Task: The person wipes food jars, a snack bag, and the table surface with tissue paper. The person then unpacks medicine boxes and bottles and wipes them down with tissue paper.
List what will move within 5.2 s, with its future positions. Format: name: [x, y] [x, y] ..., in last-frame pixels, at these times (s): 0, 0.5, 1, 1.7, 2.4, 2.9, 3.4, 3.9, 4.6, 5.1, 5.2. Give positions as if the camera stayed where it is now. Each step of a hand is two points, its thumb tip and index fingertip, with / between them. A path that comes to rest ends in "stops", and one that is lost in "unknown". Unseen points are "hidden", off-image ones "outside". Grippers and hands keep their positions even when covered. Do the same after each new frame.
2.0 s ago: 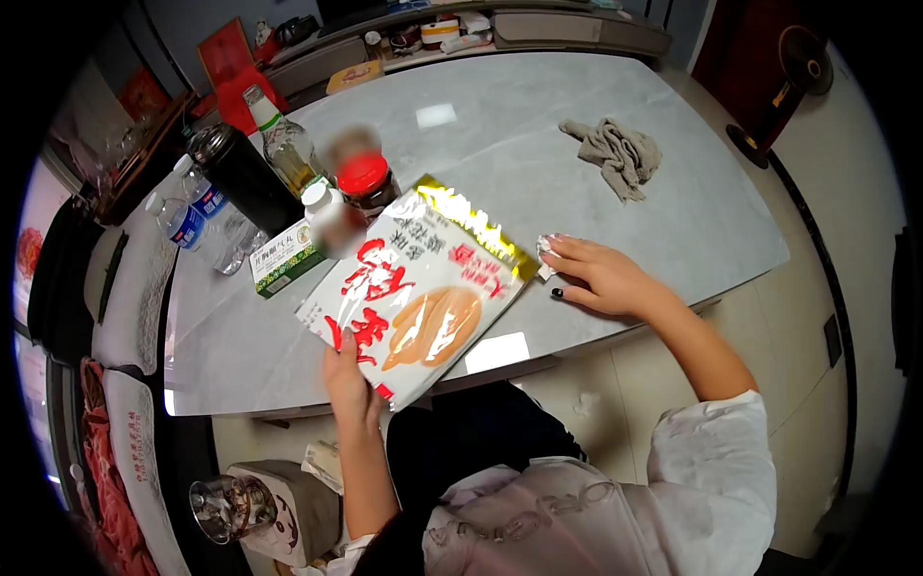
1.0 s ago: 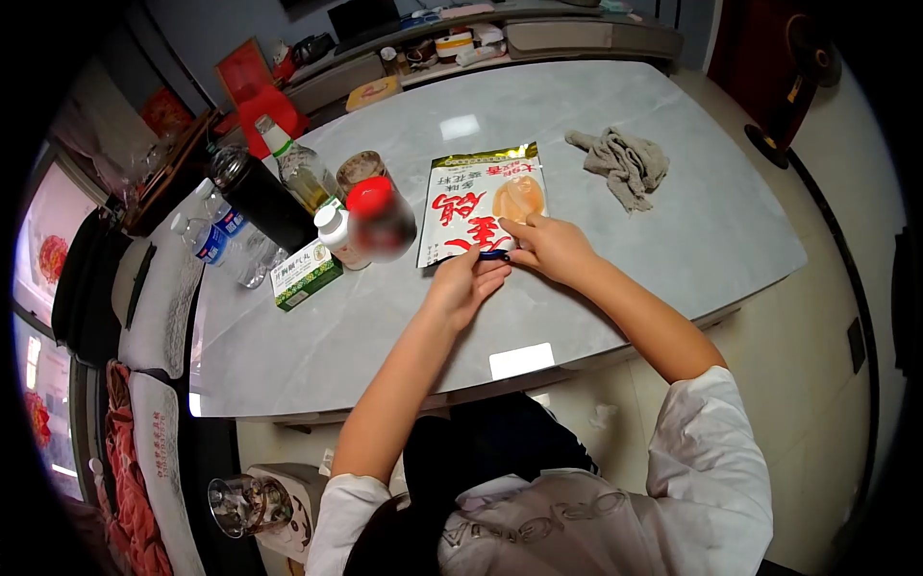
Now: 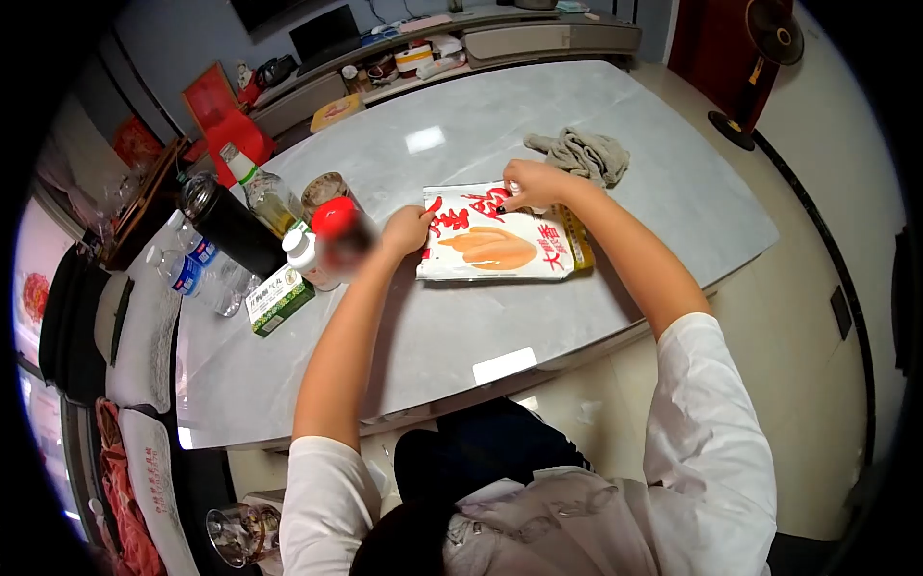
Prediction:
white, red and gold snack bag: [502, 232] [461, 219] [420, 205] [423, 214] [432, 213] stops
crumpled white tissue: hidden hidden hidden [439, 270] [420, 304] stops
clear plastic bag: hidden hidden hidden outside outside outside outside outside [353, 555] [266, 433] [269, 393]
orange and white medicine box: hidden hidden hidden hidden hidden hidden hidden hidden [380, 543] [285, 430] [288, 392]
left hand: [433, 215]/[427, 218] [495, 262]/[480, 234] [449, 261]/[433, 231] [392, 499]/[377, 486] [384, 528]/[358, 523] [399, 565]/[372, 568] outside outside [311, 569]/[301, 557] [191, 430]/[166, 426] [213, 401]/[191, 393]
right hand: [504, 210]/[509, 187] [478, 203]/[501, 197] [436, 193]/[458, 189] [417, 281]/[414, 263] [323, 404]/[299, 391] [384, 551]/[360, 547] [392, 563]/[369, 560] [397, 562]/[377, 559] [343, 520]/[340, 518] [254, 346]/[244, 338] [270, 311]/[266, 307]

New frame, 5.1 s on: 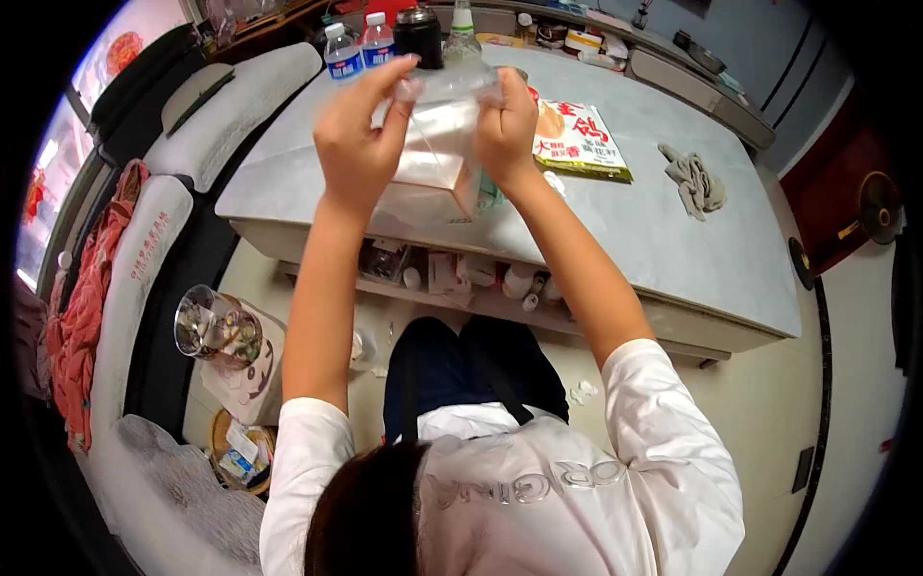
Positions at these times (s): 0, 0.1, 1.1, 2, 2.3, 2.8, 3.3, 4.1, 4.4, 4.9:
clear plastic bag: [437, 158] [441, 146] [423, 152] [423, 152] [423, 152] [459, 157] [433, 178] [394, 157] stops
white tissue sheet: hidden hidden hidden [254, 285] [320, 207] [510, 17] [438, 122] [575, 91] [619, 87] [587, 91]
orange and white medicine box: [425, 184] [433, 169] [432, 181] [432, 181] [432, 181] [432, 181] [424, 188] [550, 91] [576, 110] [559, 104]
left hand: [408, 92]/[412, 63] [414, 105]/[407, 84] [376, 310]/[350, 286] [253, 287]/[246, 286] [360, 272]/[355, 237] [427, 118]/[431, 98] [411, 205]/[369, 178] [327, 159]/[297, 143] [559, 139]/[505, 81] [560, 102]/[558, 99]
right hand: [488, 97]/[486, 87] [490, 96]/[487, 92] [368, 301]/[351, 288] [351, 311]/[339, 284] [340, 242]/[333, 218] [502, 38]/[492, 19] [409, 142]/[430, 145] [577, 82]/[569, 76] [599, 94]/[593, 87] [585, 116]/[594, 84]

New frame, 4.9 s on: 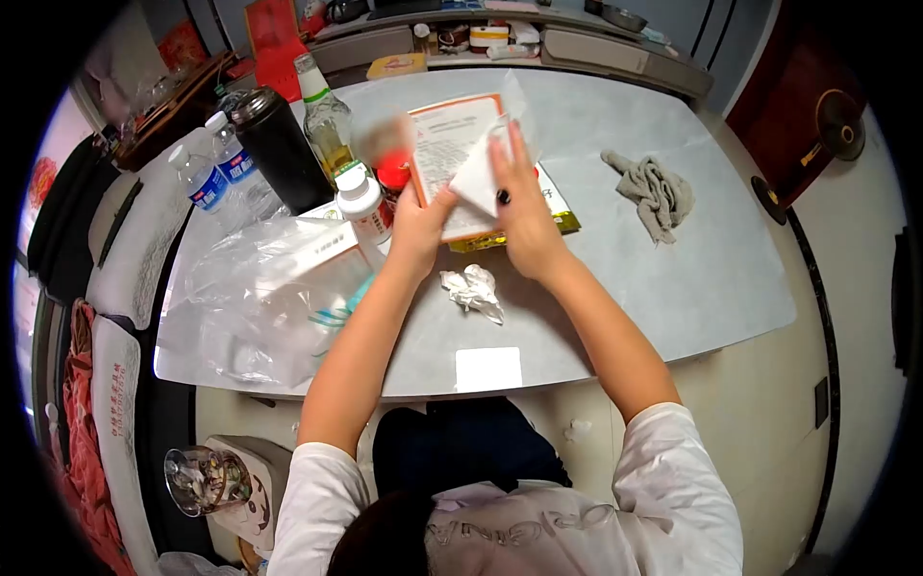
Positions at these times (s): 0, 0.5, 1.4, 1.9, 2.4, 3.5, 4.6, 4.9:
white tissue sheet: [490, 156] [480, 183] [490, 180] [486, 163] [520, 136] [546, 194] [545, 174] [541, 159]
orange and white medicine box: [461, 166] [435, 164] [470, 197] [442, 204] [492, 232] [515, 251] [513, 250] [506, 239]
left hand: [456, 180]/[456, 165] [425, 174]/[422, 162] [470, 224]/[453, 164] [412, 199]/[456, 180] [458, 227]/[500, 214] [510, 282]/[532, 232] [515, 268]/[525, 221] [493, 255]/[515, 221]
right hand: [496, 197]/[498, 139] [488, 205]/[494, 157] [502, 237]/[504, 161] [473, 238]/[467, 176] [504, 200]/[523, 135] [570, 218]/[547, 187] [569, 206]/[545, 185] [566, 180]/[547, 178]

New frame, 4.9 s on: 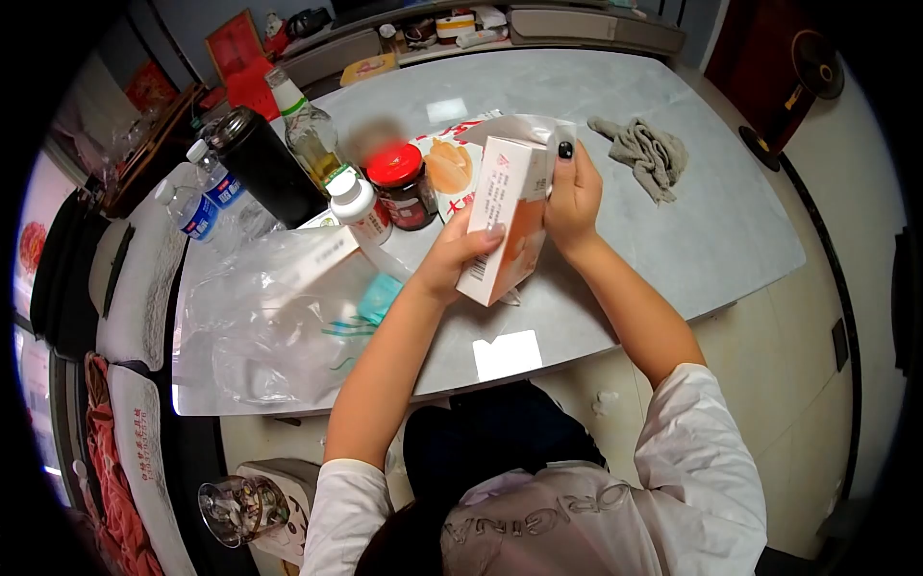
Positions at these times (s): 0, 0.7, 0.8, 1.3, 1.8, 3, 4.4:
white tissue sheet: [531, 132] [508, 107] [510, 103] [538, 103] [501, 154] [536, 141] [537, 106]
orange and white medicine box: [508, 219] [508, 211] [510, 211] [511, 187] [459, 170] [459, 157] [466, 154]
left hand: [498, 234]/[515, 199] [494, 229]/[506, 191] [501, 222]/[502, 187] [502, 202]/[482, 173] [434, 171]/[432, 151] [436, 182]/[463, 165] [465, 183]/[459, 169]
right hand: [559, 150]/[540, 151] [559, 135]/[529, 138] [555, 138]/[526, 141] [570, 132]/[543, 135] [516, 168]/[510, 130] [550, 175]/[552, 130] [564, 145]/[544, 131]

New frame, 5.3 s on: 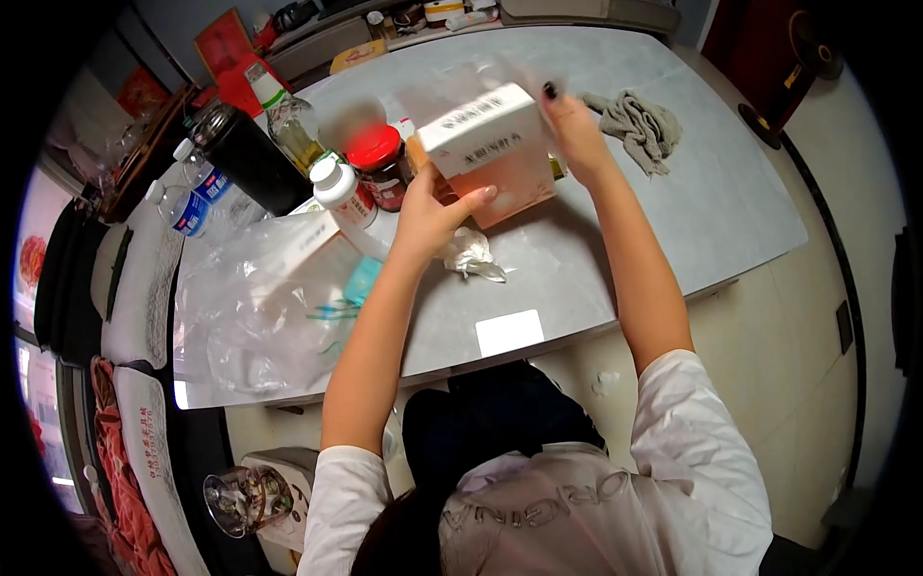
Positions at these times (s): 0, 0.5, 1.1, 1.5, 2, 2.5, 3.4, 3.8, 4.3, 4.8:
clear plastic bag: [284, 298] [284, 298] [284, 298] [284, 298] [284, 298] [304, 284] [274, 299] [261, 311] stops
white tissue sheet: [490, 79] [536, 77] [553, 69] [502, 109] [467, 130] [461, 129] [497, 99] [530, 91] [550, 81] [475, 127]
orange and white medicine box: [490, 156] [519, 177] [504, 178] [492, 196] [487, 222] stops
orange and white medicine box: [306, 262] [306, 262] [306, 262] [306, 262] [306, 262] [303, 269] [145, 320] [132, 314] [454, 120] [429, 147]
left hand: [491, 195]/[468, 157] [507, 214]/[492, 174] [496, 194]/[461, 154] [475, 194]/[429, 155] [282, 359]/[260, 350] [293, 313]/[275, 299] [144, 350]/[142, 364] [144, 372]/[138, 380] [428, 123]/[404, 122] [439, 153]/[421, 132]
right hand: [530, 100]/[517, 96] [577, 75]/[560, 74] [596, 70]/[579, 64] [523, 107]/[511, 96] [496, 135]/[482, 115] [505, 129]/[490, 108] [538, 100]/[525, 87] [549, 94]/[539, 82] [534, 123]/[524, 74] [489, 162]/[474, 116]

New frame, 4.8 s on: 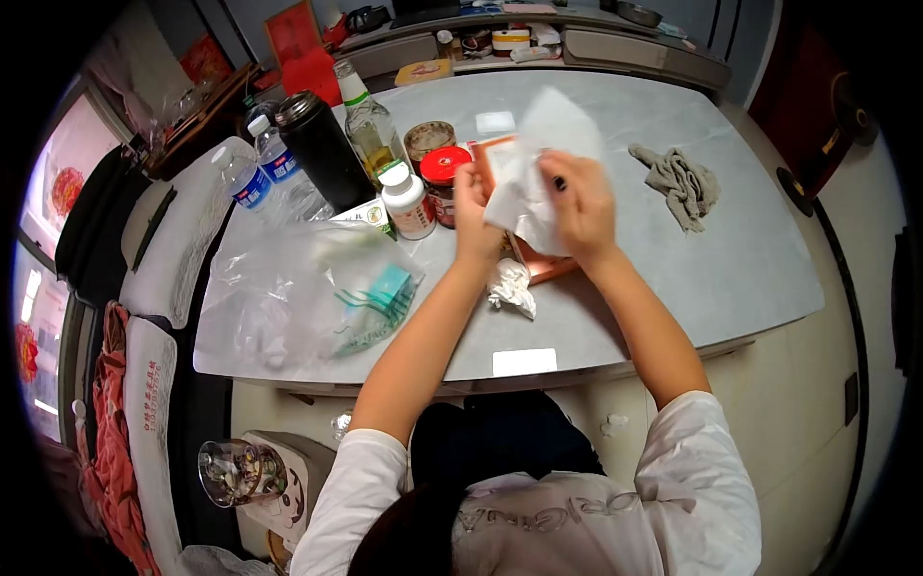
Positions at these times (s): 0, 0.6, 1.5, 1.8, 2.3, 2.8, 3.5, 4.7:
white tissue sheet: [545, 166] [561, 164] [580, 160] [626, 145] [604, 136] [621, 171] [540, 136] [518, 187]
orange and white medicine box: [499, 176] [512, 198] [525, 181] [567, 182] [538, 161] [534, 159] [574, 202] [490, 177]
left hand: [510, 183]/[496, 161] [537, 196]/[506, 171] [499, 184]/[481, 164] [557, 205]/[527, 171] [503, 175]/[472, 145] [495, 180]/[441, 152] [604, 264]/[529, 159] [460, 163]/[511, 150]
right hand: [552, 199]/[546, 156] [539, 188]/[547, 134] [593, 153]/[576, 163] [643, 151]/[620, 134] [616, 141]/[591, 143] [621, 161]/[587, 136] [563, 187]/[526, 170] [530, 214]/[522, 158]

